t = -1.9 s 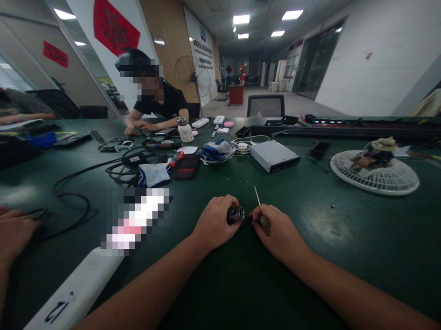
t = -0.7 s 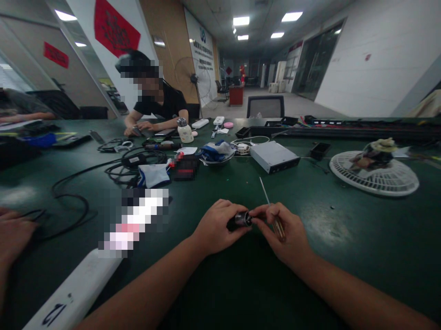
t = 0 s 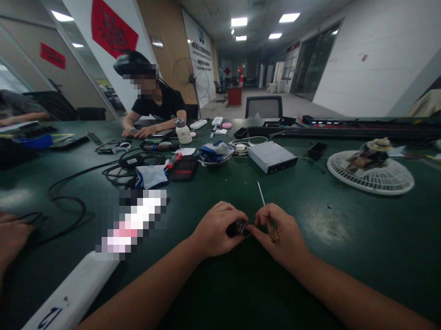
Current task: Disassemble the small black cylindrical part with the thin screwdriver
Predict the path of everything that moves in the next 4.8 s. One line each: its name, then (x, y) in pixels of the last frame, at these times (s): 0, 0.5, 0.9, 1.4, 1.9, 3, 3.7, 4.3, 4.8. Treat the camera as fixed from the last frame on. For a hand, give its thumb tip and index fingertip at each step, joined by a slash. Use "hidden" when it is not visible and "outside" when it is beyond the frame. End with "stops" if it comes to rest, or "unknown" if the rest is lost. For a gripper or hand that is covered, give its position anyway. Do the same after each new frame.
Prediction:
small black cylindrical part: (238, 227) (228, 213) (231, 219) (231, 219) (230, 220) (235, 222) (233, 220) (232, 217) (235, 217)
thin screwdriver: (267, 214) (263, 230) (263, 233) (263, 233) (259, 240) (268, 234) (262, 217) (260, 215) (261, 212)
left hand: (245, 234)/(247, 223) (230, 215)/(233, 208) (234, 217)/(236, 216) (236, 218)/(236, 218) (238, 219)/(234, 214) (239, 224)/(242, 217) (233, 226)/(243, 209) (232, 222)/(235, 213) (241, 222)/(243, 212)
right hand: (253, 225)/(262, 226) (266, 230)/(246, 229) (259, 229)/(247, 237) (256, 232)/(248, 241) (253, 239)/(246, 247) (261, 226)/(265, 246) (255, 216)/(251, 217) (252, 222)/(250, 226) (259, 226)/(254, 221)

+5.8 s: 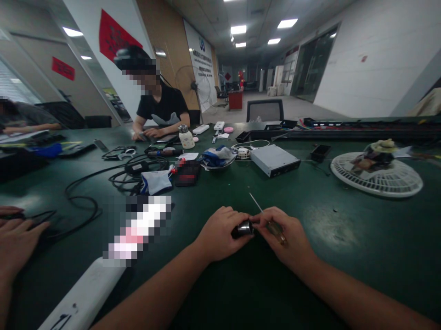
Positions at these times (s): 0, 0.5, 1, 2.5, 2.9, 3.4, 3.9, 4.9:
small black cylindrical part: (243, 229) (242, 229) (243, 229) (241, 228) (241, 232) (234, 223) stops
thin screwdriver: (267, 218) (268, 219) (270, 219) (266, 219) (266, 220) (269, 231) stops
left hand: (251, 237)/(252, 224) (250, 238)/(253, 225) (246, 235)/(251, 225) (243, 234)/(249, 224) (245, 238)/(251, 228) (234, 222)/(235, 218) (237, 222)/(235, 219) (238, 225)/(239, 220)
right hand: (261, 228)/(261, 230) (257, 226)/(263, 228) (257, 228)/(263, 229) (257, 231)/(260, 229) (255, 229)/(257, 229) (269, 219)/(256, 232) (261, 229)/(253, 239) (262, 230)/(257, 241)

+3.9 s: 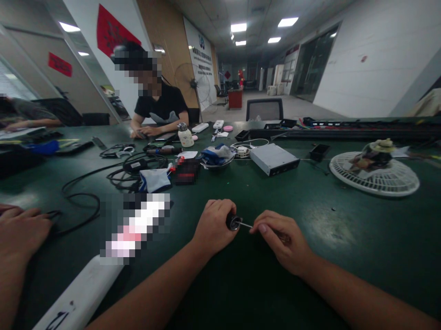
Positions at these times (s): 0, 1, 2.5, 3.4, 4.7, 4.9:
thin screwdriver: (264, 232) (267, 231) (262, 243) stops
right hand: (260, 226)/(252, 237) (261, 228)/(256, 239) (254, 242)/(252, 249) stops

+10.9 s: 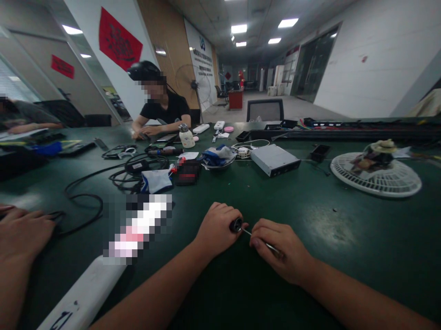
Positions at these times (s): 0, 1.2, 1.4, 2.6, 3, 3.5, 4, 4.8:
right hand: (254, 242)/(252, 249) (259, 239)/(259, 251) (257, 241)/(255, 249) (255, 246)/(252, 251) (255, 247)/(256, 257) stops

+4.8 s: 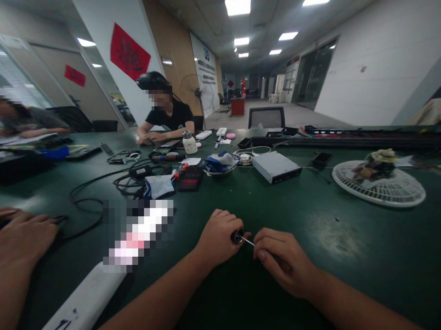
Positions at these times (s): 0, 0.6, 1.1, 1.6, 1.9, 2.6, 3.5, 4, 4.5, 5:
thin screwdriver: (265, 251) (267, 254) (268, 252) (267, 255) (269, 251) (269, 251) (269, 255) (268, 261) (269, 252) (267, 256)

